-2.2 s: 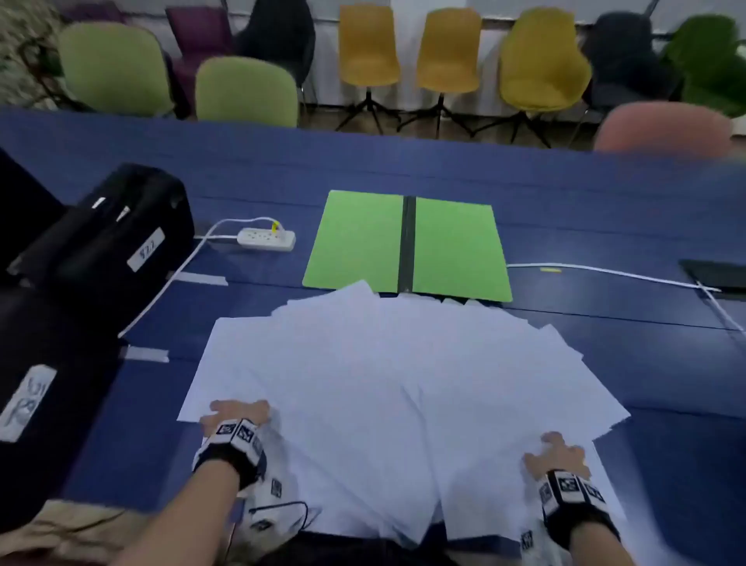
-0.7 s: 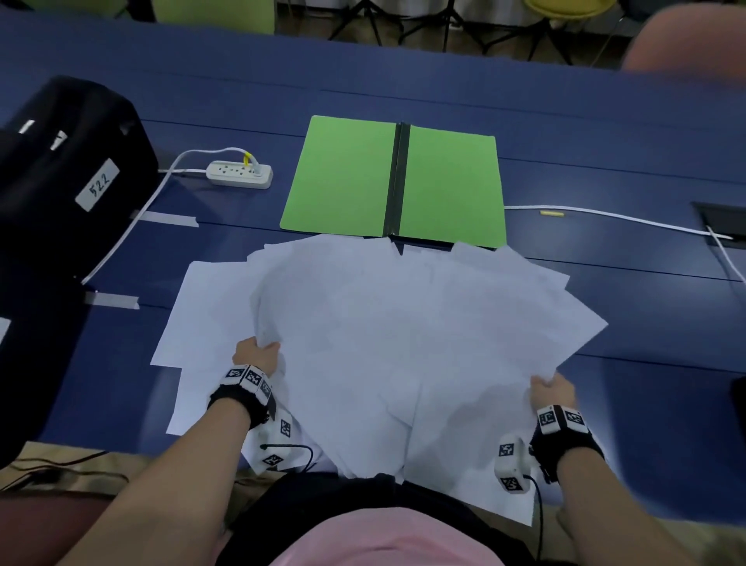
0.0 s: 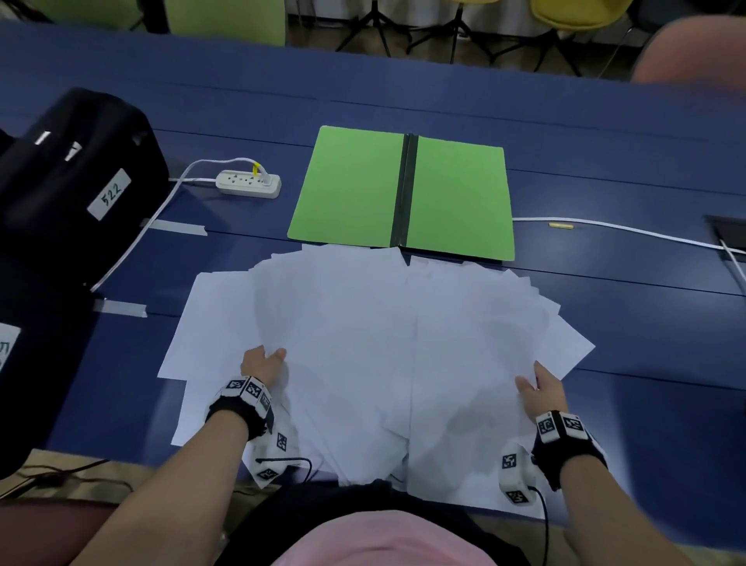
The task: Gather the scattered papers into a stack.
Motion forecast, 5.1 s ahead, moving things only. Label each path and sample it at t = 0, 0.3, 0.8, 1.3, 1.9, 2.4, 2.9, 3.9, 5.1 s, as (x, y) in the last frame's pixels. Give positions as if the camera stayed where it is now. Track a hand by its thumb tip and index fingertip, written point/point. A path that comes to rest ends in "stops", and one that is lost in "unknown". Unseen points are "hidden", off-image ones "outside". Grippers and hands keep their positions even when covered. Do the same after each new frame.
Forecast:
white paper sheets: (385, 362) (385, 362) (392, 353) (402, 337) (375, 360) stops
left hand: (283, 348)/(266, 355) (273, 338)/(252, 340) (263, 349)/(241, 352) (283, 327)/(257, 335) (312, 344)/(280, 352) (315, 353)/(268, 358) (309, 359)/(267, 364) (322, 340)/(290, 357) (331, 357)/(286, 364)
right hand: (522, 380)/(533, 369) (529, 381)/(520, 378) (546, 362)/(542, 360) (532, 330)/(536, 326) (438, 356)/(440, 346) (477, 394)/(494, 383) (487, 382)/(493, 392) (456, 373)/(452, 380) (497, 381)/(501, 377)

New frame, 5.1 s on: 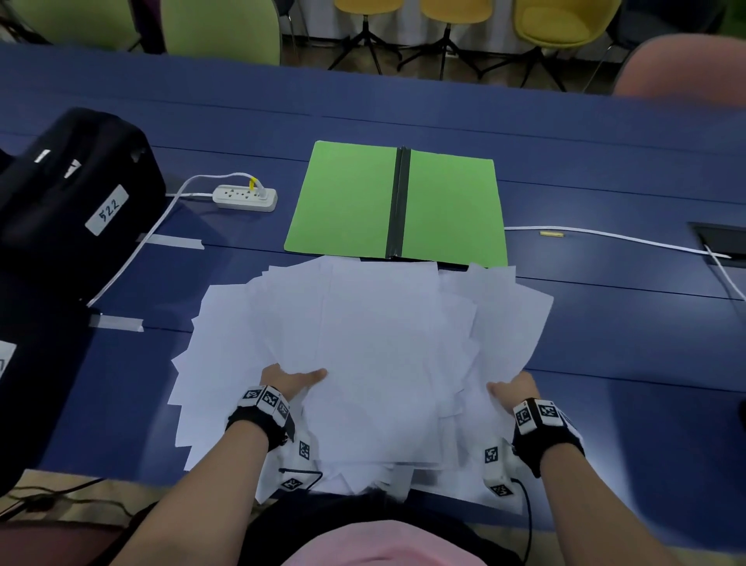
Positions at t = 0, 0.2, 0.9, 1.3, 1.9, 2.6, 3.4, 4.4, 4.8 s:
white paper sheets: (373, 371) (374, 372) (375, 376) (368, 375) (361, 375) (369, 375) (370, 372) (359, 384) (355, 380)
left hand: (329, 368)/(284, 376) (308, 373)/(275, 377) (313, 373)/(291, 364) (347, 363)/(319, 356) unknown
right hand: (494, 388)/(498, 384) (504, 397)/(508, 387) (491, 398)/(487, 405) (463, 368)/(477, 386) (472, 393)/(487, 411) (470, 401)/(491, 408) (478, 408)/(495, 412) stops

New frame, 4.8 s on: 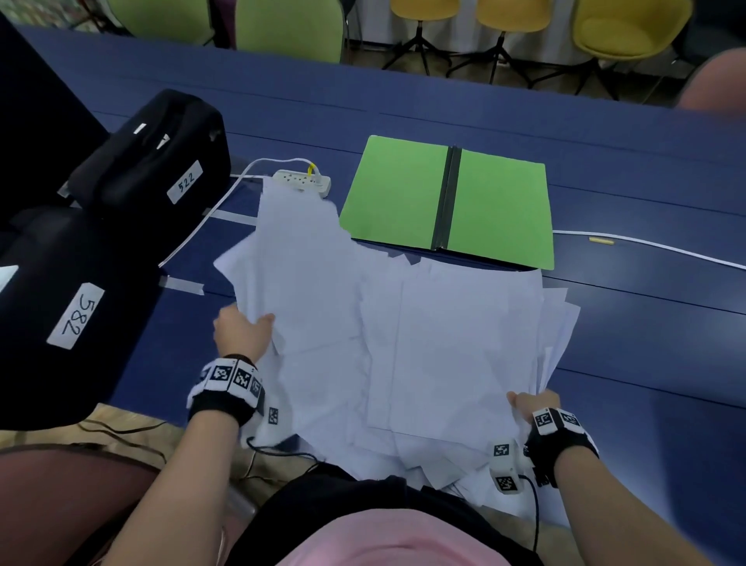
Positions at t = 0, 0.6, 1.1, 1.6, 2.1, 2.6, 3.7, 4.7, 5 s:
white paper sheets: (399, 356) (418, 321) (436, 361) (436, 367) (437, 365) (434, 368) (429, 356) (413, 352) (405, 354)
left hand: (270, 316)/(256, 314) (343, 305)/(323, 294) (345, 335)/(333, 339) (338, 377)/(314, 363) (359, 384)/(329, 356) (342, 358)/(325, 354) (352, 318)/(336, 337) (355, 366)/(332, 371) (358, 360)/(332, 356)
right hand: (517, 403)/(533, 410) (518, 403)/(535, 408) (502, 369)/(529, 396) (502, 395)/(532, 409) (505, 400)/(534, 414) (508, 402)/(535, 411) (494, 397)/(518, 394) (455, 383)/(474, 391) (448, 357)/(454, 368)

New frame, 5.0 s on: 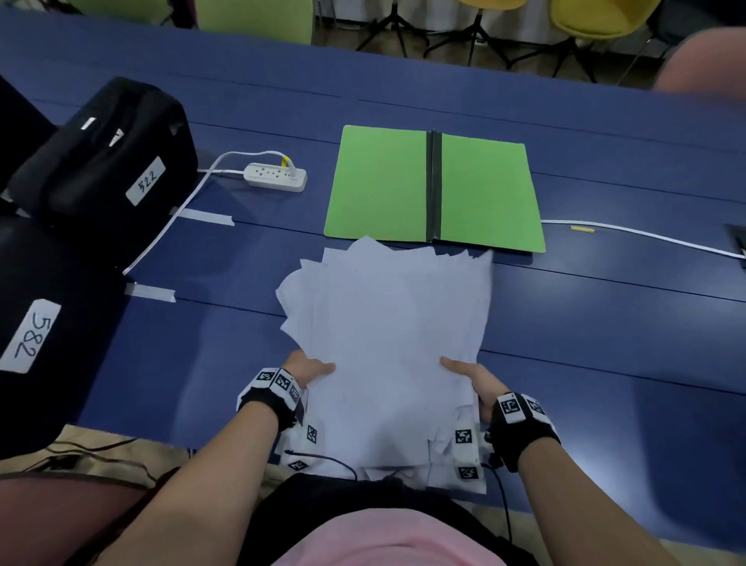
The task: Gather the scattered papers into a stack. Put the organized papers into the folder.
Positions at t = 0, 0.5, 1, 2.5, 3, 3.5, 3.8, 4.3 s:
white paper sheets: (390, 356) (388, 359) (381, 350) (386, 342) (383, 353) (415, 251) (457, 179) (423, 244)
left hand: (342, 364)/(315, 360) (323, 366)/(317, 360) (323, 369)/(316, 369) (326, 367)/(295, 361) (332, 349)/(303, 339) (351, 282)/(337, 272) (365, 248)/(349, 227) (352, 268)/(337, 242)
right hand: (434, 359)/(440, 367) (435, 373)/(450, 373) (423, 383)/(431, 364) (418, 399)/(426, 387) (425, 381)/(433, 366) (448, 308)/(465, 303) (491, 260)/(505, 261) (480, 290)/(481, 286)

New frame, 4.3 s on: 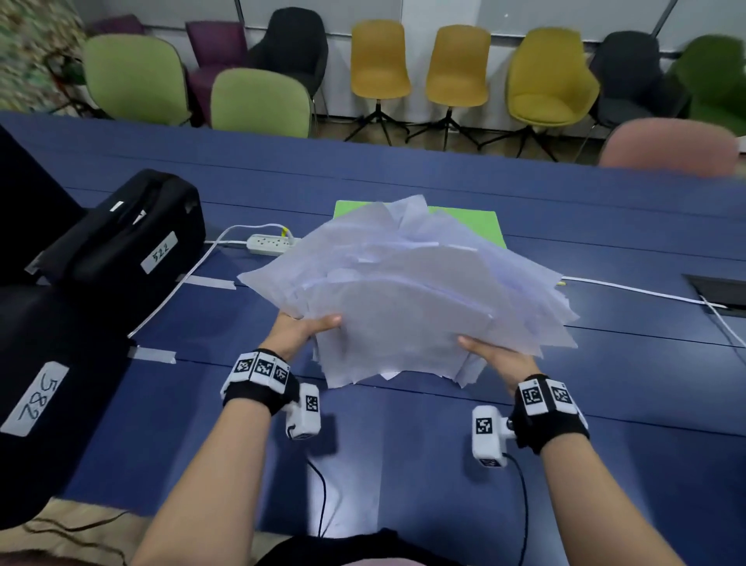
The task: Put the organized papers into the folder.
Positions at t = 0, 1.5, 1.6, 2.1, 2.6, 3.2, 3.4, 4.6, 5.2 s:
white paper sheets: (408, 298) (418, 320) (419, 322) (421, 323) (459, 254) (439, 284) (448, 287) (432, 315) (429, 321)
left hand: (345, 321)/(331, 299) (366, 348)/(370, 314) (366, 340)/(369, 309) (343, 327)/(348, 312) (397, 296)/(389, 272) (387, 303)/(379, 278) (384, 304)/(379, 271) (397, 245)/(355, 252) (398, 254)/(336, 238)
right hand: (460, 337)/(462, 334) (467, 345)/(472, 328) (464, 354)/(472, 316) (459, 349)/(467, 336) (494, 283)/(516, 280) (493, 293)/(496, 296) (493, 291)/(497, 298) (463, 346)/(476, 318) (462, 353)/(473, 330)

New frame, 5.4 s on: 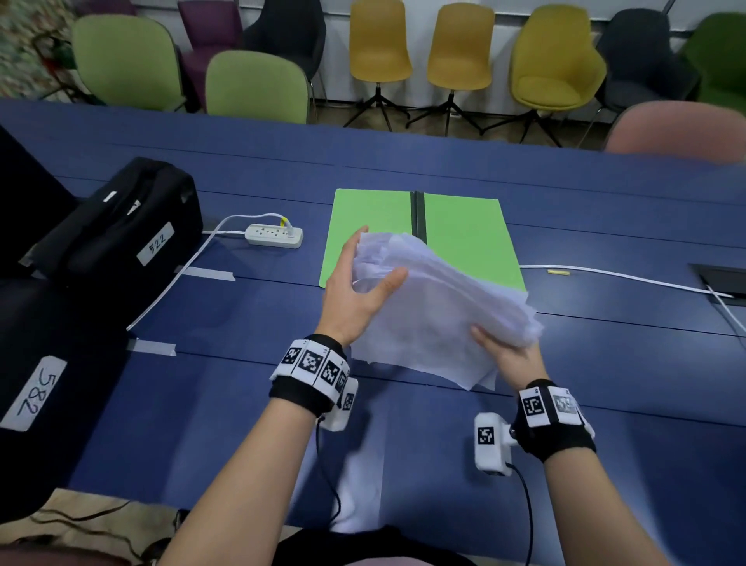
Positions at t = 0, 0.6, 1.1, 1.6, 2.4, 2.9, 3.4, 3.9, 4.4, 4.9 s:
left hand: (407, 270)/(366, 230) (392, 337)/(384, 274) (395, 290)/(386, 283) (393, 250)/(386, 264) (411, 237)/(392, 265) (410, 237)/(397, 269) (405, 239)/(402, 236) (403, 232)/(375, 238) (371, 238)/(370, 238) (378, 249)/(365, 237)
right hand: (471, 329)/(483, 317) (475, 318)/(487, 304) (477, 299)/(482, 297) (506, 275)/(497, 295) (506, 276)/(506, 275) (514, 291)/(512, 277) (479, 296)/(499, 278) (483, 304)/(490, 300) (473, 323)/(486, 298) (474, 323)/(488, 303)

